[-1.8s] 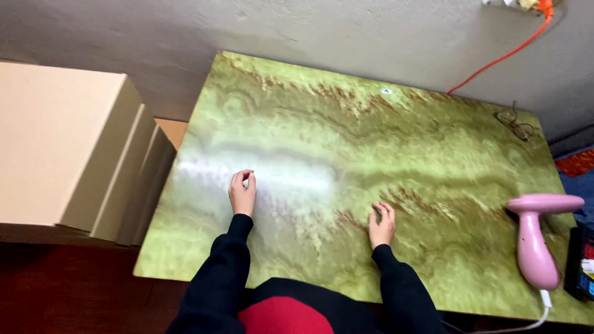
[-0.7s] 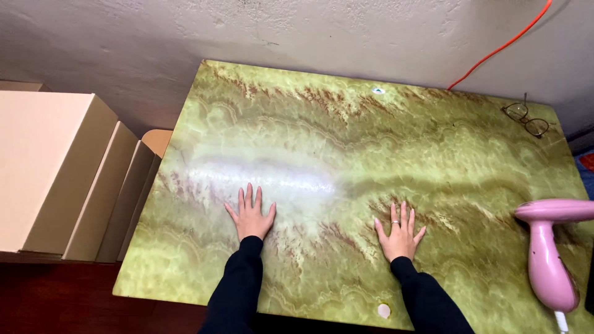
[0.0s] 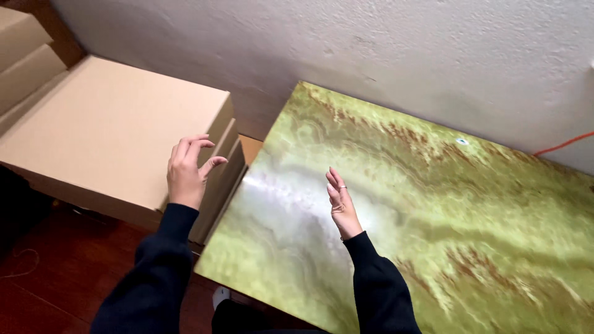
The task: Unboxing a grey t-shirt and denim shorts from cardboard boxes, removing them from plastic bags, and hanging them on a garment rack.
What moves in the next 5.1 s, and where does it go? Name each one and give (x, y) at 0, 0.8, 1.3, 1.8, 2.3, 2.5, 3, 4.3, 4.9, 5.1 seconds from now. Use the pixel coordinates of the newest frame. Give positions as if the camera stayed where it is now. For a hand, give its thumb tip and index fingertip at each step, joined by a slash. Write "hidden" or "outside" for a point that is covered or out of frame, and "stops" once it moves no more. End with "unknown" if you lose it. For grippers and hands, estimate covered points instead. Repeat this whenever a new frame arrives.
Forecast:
brown cardboard mailer box: (116, 135) (144, 142) (134, 136) (188, 137) (340, 166) (380, 196) (400, 201) (394, 209) (421, 155) (421, 155)
left hand: (226, 159)/(211, 150) (73, 110)/(64, 101) (39, 101)/(52, 106) (71, 106)/(90, 105) (260, 140)/(255, 138) (308, 167)/(300, 165) (342, 194)/(335, 185) (317, 168)/(327, 186) (360, 84)/(364, 88) (357, 118)/(360, 125)
right hand: (329, 186)/(333, 168) (180, 133)/(207, 133) (204, 144)/(198, 140) (280, 157)/(269, 157) (438, 229)/(420, 229) (486, 254)/(457, 257) (485, 262)/(462, 262) (593, 245)/(499, 255) outside (585, 183)/(548, 166)

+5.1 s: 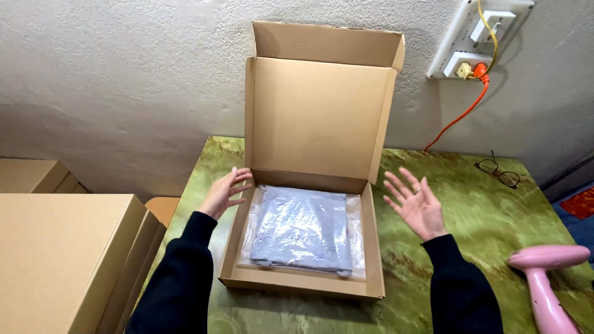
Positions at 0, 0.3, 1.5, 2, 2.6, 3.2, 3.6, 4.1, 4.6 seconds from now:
clear plastic zip bag: (303, 230) (305, 229) (305, 218) (313, 218) (309, 201) (282, 226) (287, 232) (283, 234) (300, 236)
grey printed t-shirt: (303, 229) (303, 229) (305, 214) (310, 221) (306, 216) (281, 262) stops
left hand: (238, 167)/(250, 170) (280, 243)/(259, 226) (256, 197)/(254, 199) (211, 190)/(250, 184) (272, 184)/(236, 167) (333, 199)/(335, 197) (348, 215)/(350, 215) (337, 222)/(334, 227) (233, 217)/(234, 221)
right hand: (424, 177)/(401, 168) (348, 237)/(358, 231) (354, 205)/(357, 209) (365, 207)/(364, 201) (370, 199)/(365, 188) (360, 203)/(343, 203) (354, 219)/(348, 222) (350, 223)/(340, 228) (389, 220)/(384, 224)

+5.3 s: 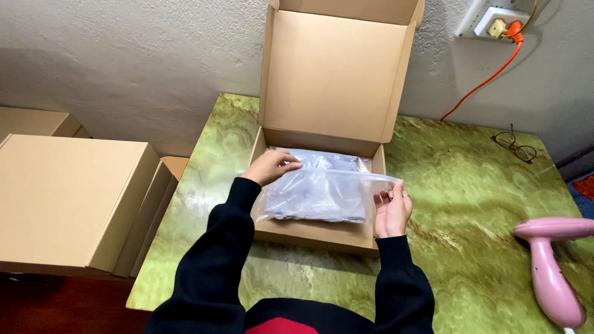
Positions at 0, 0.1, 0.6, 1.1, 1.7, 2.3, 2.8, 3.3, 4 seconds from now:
clear plastic zip bag: (317, 188) (320, 188) (320, 188) (323, 186) (319, 186) (347, 180) (328, 162) (308, 208) (299, 228)
grey printed t-shirt: (317, 186) (317, 186) (317, 186) (317, 186) (321, 174) (351, 142) (492, 200) (508, 165) (400, 199)
left hand: (299, 166)/(299, 167) (310, 176)/(311, 176) (320, 175)/(313, 174) (318, 139)/(315, 147) (300, 136)/(299, 145) (294, 132)/(278, 136) (250, 129)/(246, 125) (257, 153)/(254, 145) (338, 162)/(342, 136)
right hand: (401, 180)/(390, 183) (404, 182)/(393, 184) (328, 182)/(331, 181) (311, 201)/(311, 199) (303, 198)/(319, 194) (337, 173)/(345, 156) (438, 189)/(436, 164) (436, 173)/(421, 157) (397, 148)/(363, 145)

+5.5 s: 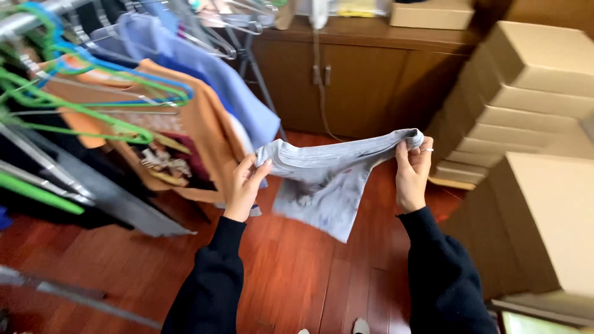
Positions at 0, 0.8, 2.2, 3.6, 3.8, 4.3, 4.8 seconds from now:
grey printed t-shirt: (325, 181) (278, 207) (150, 223) (157, 232) (200, 212) (290, 194) (312, 197)
green plastic hanger: (70, 116) (70, 116) (52, 106) (88, 92) (123, 91) (238, 108) (315, 106)
left hand: (270, 161)/(260, 175) (197, 194)/(188, 222) (49, 220)/(31, 218) (101, 222)/(104, 223) (137, 194)/(137, 193) (235, 139)/(228, 139) (295, 134)/(296, 137)
right hand: (403, 142)/(409, 143) (298, 137)/(299, 134) (127, 136)/(146, 127) (168, 113)/(180, 124) (217, 115)/(226, 134) (298, 146)/(302, 145) (329, 94)/(316, 107)

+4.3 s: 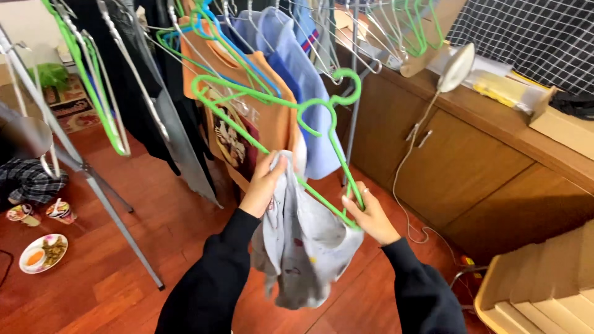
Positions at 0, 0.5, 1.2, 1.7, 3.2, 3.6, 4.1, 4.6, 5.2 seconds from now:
grey printed t-shirt: (302, 241) (320, 257) (322, 234) (358, 248) (340, 254) (331, 259) (263, 273) (123, 270) (75, 241)
green plastic hanger: (302, 130) (394, 176) (373, 204) (431, 202) (383, 219) (367, 223) (243, 228) (11, 216) outside
bunch of green and wire hangers: (100, 83) (100, 83) (100, 83) (100, 83) (100, 83) (100, 83) (100, 83) (78, 79) (95, 70)
left hand: (282, 157)/(279, 151) (342, 185)/(343, 188) (291, 149)/(293, 144) (315, 198)/(326, 198) (262, 206)/(263, 200) (229, 210)/(234, 207) (215, 194)/(213, 185) (73, 200)/(58, 197) (40, 132)/(34, 128)
right hand: (339, 198)/(344, 198) (403, 166)/(382, 170) (365, 208)/(363, 219) (411, 191)/(413, 200) (366, 201)/(361, 200) (357, 205)/(353, 205) (270, 211)/(261, 208) (102, 142)/(100, 147) (125, 122)/(139, 128)

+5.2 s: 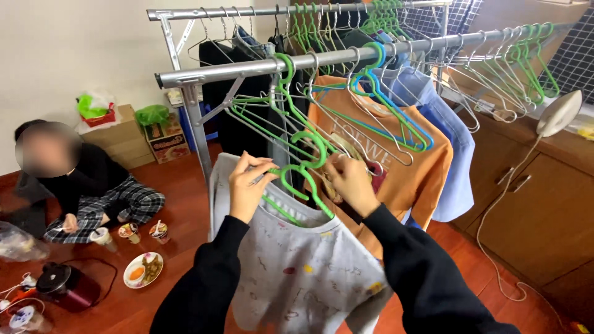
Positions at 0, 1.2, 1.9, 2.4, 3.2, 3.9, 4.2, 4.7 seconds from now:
grey printed t-shirt: (292, 264) (295, 185) (285, 210) (265, 212) (274, 210) hidden hidden hidden
green plastic hanger: (292, 186) (279, 122) (253, 112) (239, 113) hidden hidden hidden hidden
bunch of green and wire hangers: (286, 121) (331, 115) (321, 114) (319, 115) (329, 145) hidden hidden hidden
left hand: (278, 171)/(277, 168) (270, 114)/(269, 111) (254, 110)/(249, 108) (231, 121)/(220, 110) (395, 254)/(401, 256) unknown
right hand: (327, 164)/(332, 169) (356, 158)/(355, 165) (357, 157)/(356, 165) (349, 163)/(355, 154) outside unknown

